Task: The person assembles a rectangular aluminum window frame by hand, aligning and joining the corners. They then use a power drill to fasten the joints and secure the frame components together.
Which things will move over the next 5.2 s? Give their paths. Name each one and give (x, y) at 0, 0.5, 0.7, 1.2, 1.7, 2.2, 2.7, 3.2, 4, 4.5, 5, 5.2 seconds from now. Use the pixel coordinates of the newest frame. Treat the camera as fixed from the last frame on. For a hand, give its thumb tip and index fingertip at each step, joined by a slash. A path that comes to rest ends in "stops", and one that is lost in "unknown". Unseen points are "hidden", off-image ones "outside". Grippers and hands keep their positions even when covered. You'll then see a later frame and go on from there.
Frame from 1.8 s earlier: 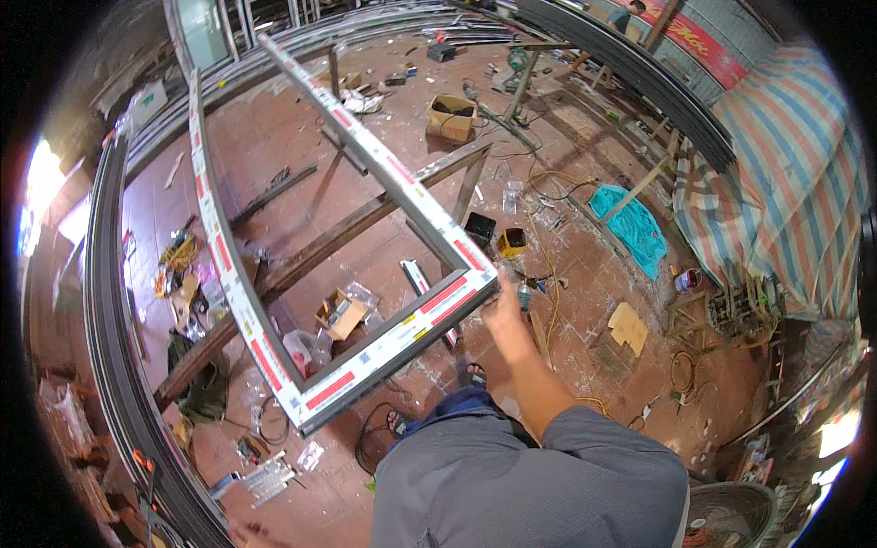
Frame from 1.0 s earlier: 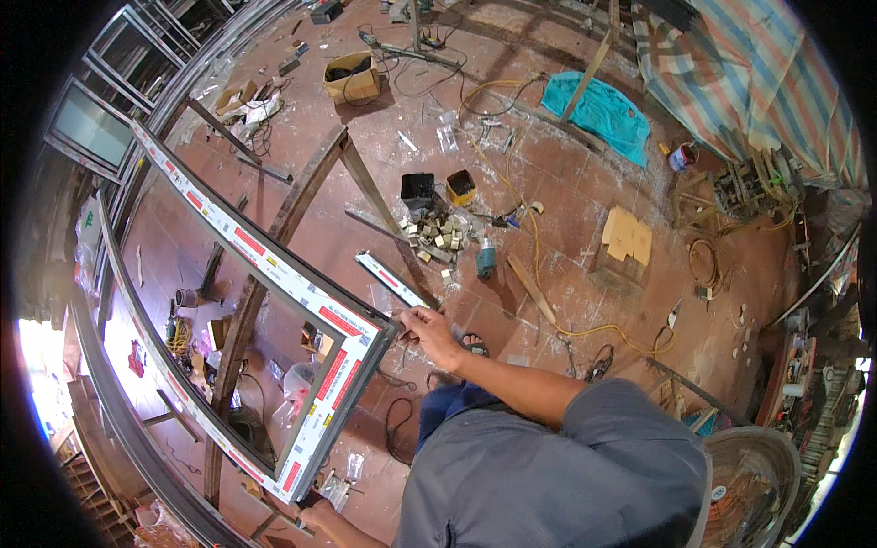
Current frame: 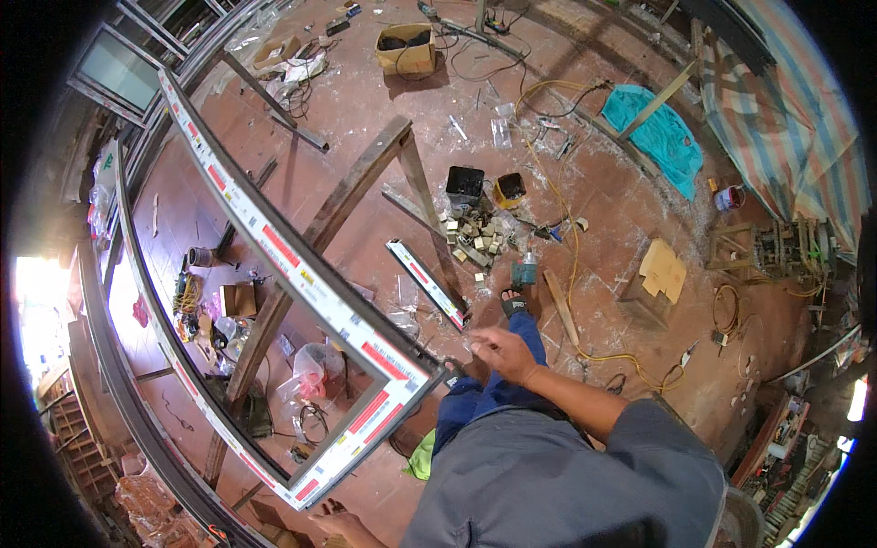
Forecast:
teal cordless drill: (523, 273) (523, 273) (523, 273) (523, 273) (520, 289) (521, 284) (522, 293) (523, 288) (570, 221) (536, 309) (511, 301) (510, 296)
left hand: (307, 511)/(313, 503) (465, 424)/(457, 420) (471, 398)/(464, 395) (514, 342)/(509, 344) (506, 201)/(504, 201) (505, 206)/(503, 209) (512, 207)/(509, 211) (507, 215)/(509, 221) (487, 275)/(498, 268) (415, 401)/(428, 386) (406, 403)/(407, 385) (427, 389)/(436, 366)
right hand: (479, 348)/(478, 334) (566, 291)/(571, 291) (574, 265)/(577, 266) (541, 272)/(541, 274) (524, 298)/(517, 287) (520, 290)/(518, 282) (527, 304)/(520, 288) (517, 288)/(517, 284) (577, 247)/(564, 238) (542, 334)/(514, 327) (513, 319)/(487, 321) (516, 307)/(493, 308)

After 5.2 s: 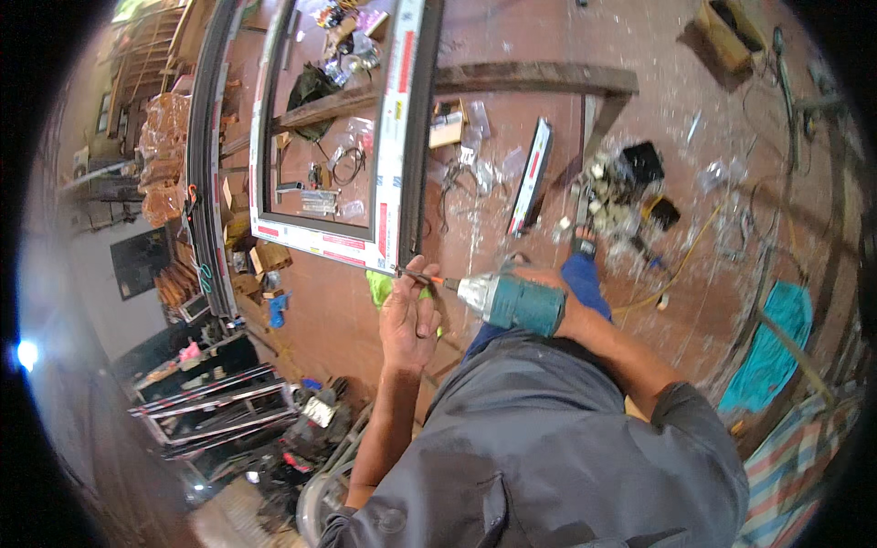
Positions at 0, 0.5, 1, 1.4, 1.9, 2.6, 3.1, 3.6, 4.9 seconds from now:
aluminum window frame with white and red tape: (408, 75) (408, 75) (408, 75) (408, 75) (408, 75) (408, 75) (408, 75) (408, 75) (416, 50)
teal cordless drill: (515, 301) (491, 282) (480, 290) (481, 274) (480, 271) (481, 265) (499, 257) (658, 303) (635, 242)
small screw: (406, 273) (413, 240) (408, 243) (411, 242) (410, 242) (410, 240) hidden hidden hidden
left hand: (388, 275)/(417, 266) (373, 257)/(408, 257) (372, 259)/(405, 258) (374, 258)/(410, 253) (374, 257)/(414, 253) (375, 258)/(412, 256) (377, 277)/(414, 286) (547, 252)/(550, 267) (417, 254)/(415, 239)
right hand: (507, 312)/(497, 290) (492, 296)/(486, 260) (481, 296)/(474, 269) (484, 288)/(480, 266) (484, 285)/(478, 264) (483, 280)/(476, 260) (505, 263)/(494, 240) (651, 310)/(660, 291) (629, 265)/(630, 251)

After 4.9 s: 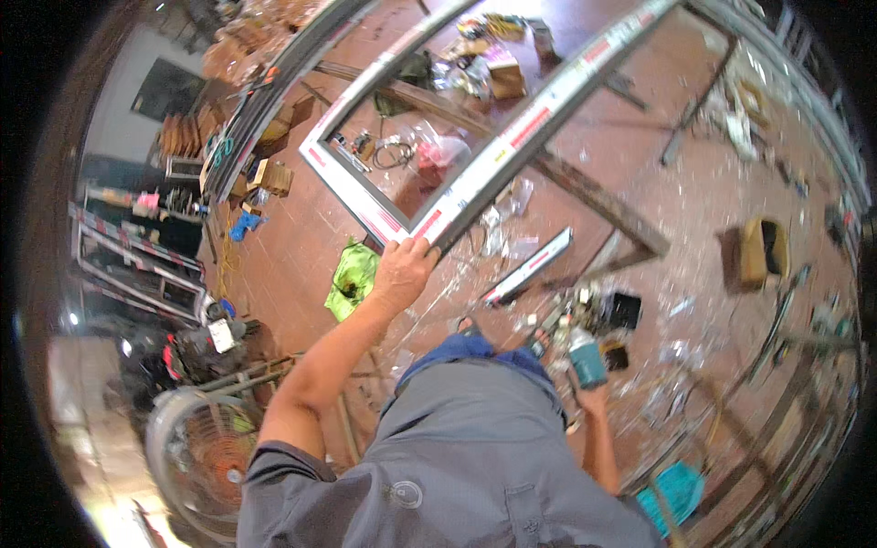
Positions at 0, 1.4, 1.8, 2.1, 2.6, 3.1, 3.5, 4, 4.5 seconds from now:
aluminum window frame with white and red tape: (532, 123) (576, 95) stops
teal cordless drill: (585, 360) (411, 374) (348, 317) (318, 263) (310, 253) (296, 239) (304, 206) (332, 192) (352, 132)
small screw: hidden hidden hidden hidden (323, 162) (329, 171) (330, 157) (347, 158) (342, 154)
left hand: (427, 269)/(432, 257) (376, 344)/(382, 333) (328, 304)/(327, 296) (317, 311)/(303, 261) (319, 259)/(318, 246) (300, 245)/(301, 239) (303, 214)/(303, 203) (321, 206)/(331, 197) (344, 149)/(348, 156)
right hand: (571, 375)/(578, 365) (416, 357)/(415, 334) (357, 304)/(348, 301) (316, 252)/(314, 256) (310, 187)/(309, 184) (320, 163)/(326, 141) (354, 186)/(364, 154) (361, 196)/(369, 159) (362, 198)/(370, 161)

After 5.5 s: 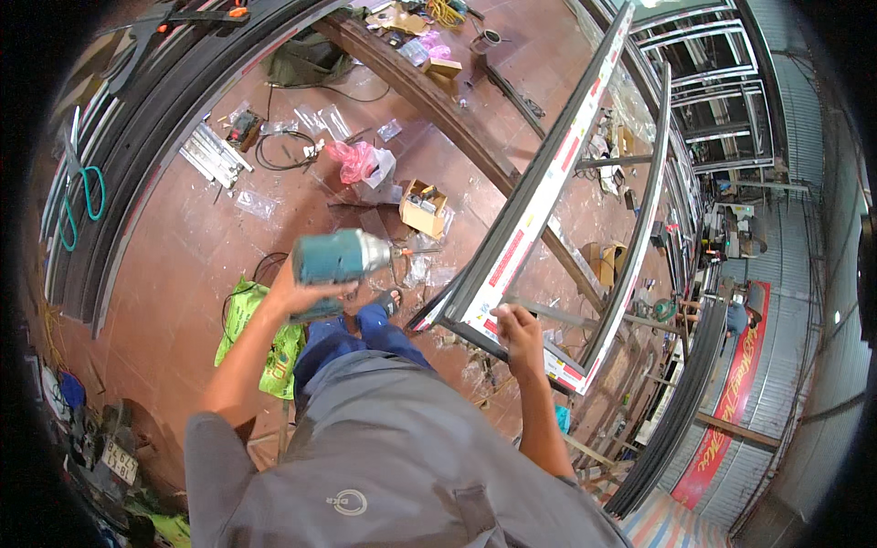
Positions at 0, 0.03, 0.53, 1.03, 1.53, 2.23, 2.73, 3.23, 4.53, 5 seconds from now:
teal cordless drill: (337, 259) (336, 270) (354, 345) (350, 351) (353, 354) (367, 355) (379, 371) (375, 364) (382, 367) (388, 371)
small screw: (465, 289) (464, 289) (461, 289) (459, 289) (454, 296) (467, 299) (469, 310) (471, 301) (479, 301) (492, 301)
left hand: (353, 283)/(347, 263) (352, 297)/(346, 272) (375, 366)/(369, 334) (372, 370)/(368, 341) (370, 367)/(365, 346) (380, 372)/(373, 350) (376, 369)/(373, 348) (381, 370)/(374, 350) (387, 372)/(380, 351) (393, 375)/(391, 353)
right hand: (487, 322)/(492, 309) (493, 317)/(490, 308) (472, 284)/(462, 270) (466, 282)/(456, 279) (458, 282)/(450, 284) (472, 288)/(463, 290) (478, 298)/(470, 301) (488, 294)/(480, 290) (483, 298)/(478, 287) (503, 297)/(497, 288)

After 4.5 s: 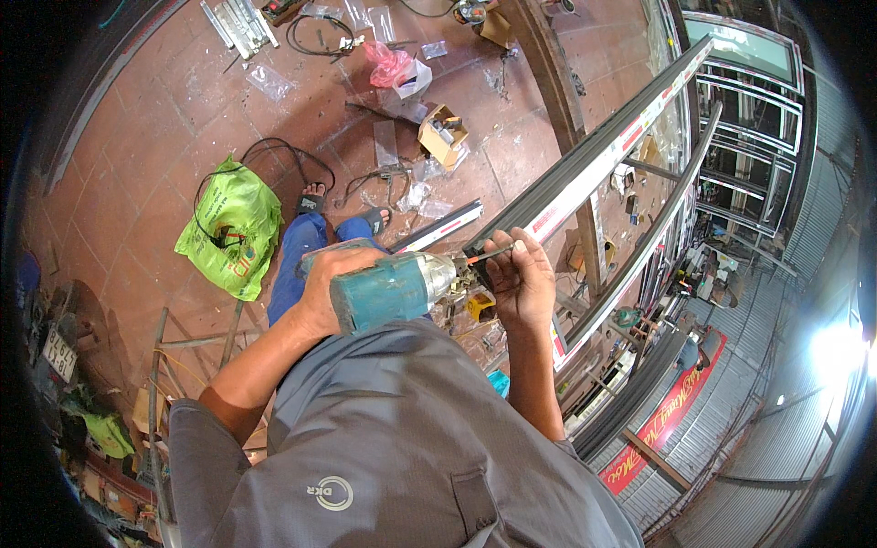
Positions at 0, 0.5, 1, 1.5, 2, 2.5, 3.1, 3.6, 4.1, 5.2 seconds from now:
teal cordless drill: (389, 290) (396, 297) (323, 223) (311, 221) (263, 259) (350, 309) (417, 348) (424, 358) (429, 366) (417, 319)
left hand: (394, 298)/(392, 270) (400, 303)/(404, 276) (336, 253)/(327, 228) (325, 249)/(317, 228) (285, 272)/(277, 259) (361, 320)/(359, 306) (432, 320)/(429, 308) (429, 321)/(425, 309) (439, 344)/(436, 331) (433, 346)/(448, 323)
right hand: (520, 245)/(515, 231) (539, 250)/(533, 239) unknown

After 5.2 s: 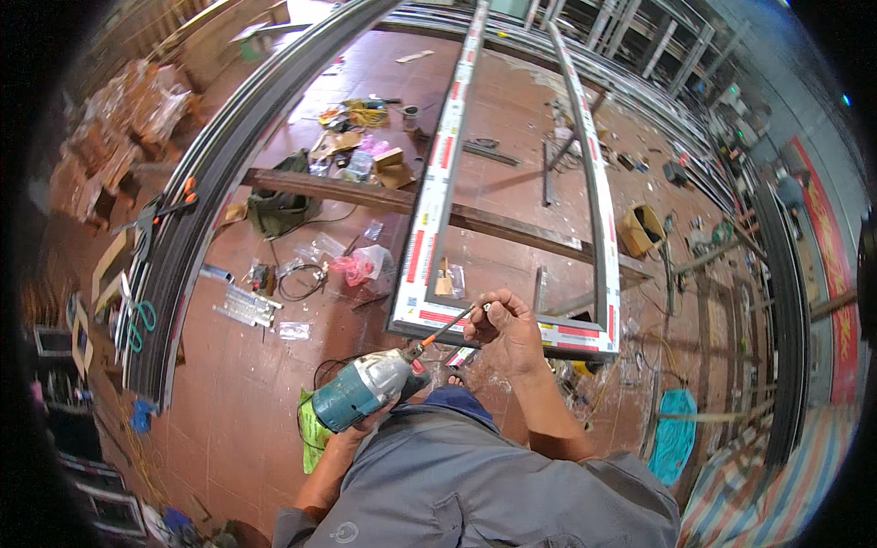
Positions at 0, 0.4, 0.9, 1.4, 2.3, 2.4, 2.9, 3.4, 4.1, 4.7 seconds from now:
teal cordless drill: (363, 388) (381, 407) (390, 414) (339, 367) (370, 353) (370, 351) (363, 252) (348, 306) (354, 293) (353, 292)
small screw: (481, 304) (476, 319) (475, 330) (420, 300) (404, 302) (403, 302) (387, 299) (373, 293) stops
left hand: (399, 403)/(391, 380) (413, 411)/(400, 388) (408, 415)/(395, 396) (358, 383)/(340, 359) (373, 368)/(368, 358) (373, 367)/(369, 355) (363, 279)/(367, 282) (344, 327)/(352, 301) (351, 319)/(360, 301) (351, 315)/(361, 297)
right hand: (498, 304)/(483, 301) (479, 316)/(470, 314) (476, 328)/(473, 328) (417, 306)/(419, 276) (448, 338)/(450, 280) (453, 342)/(459, 278) (459, 345)/(456, 286) (456, 346)/(451, 291) (456, 352)/(472, 292) (455, 342)/(477, 289)

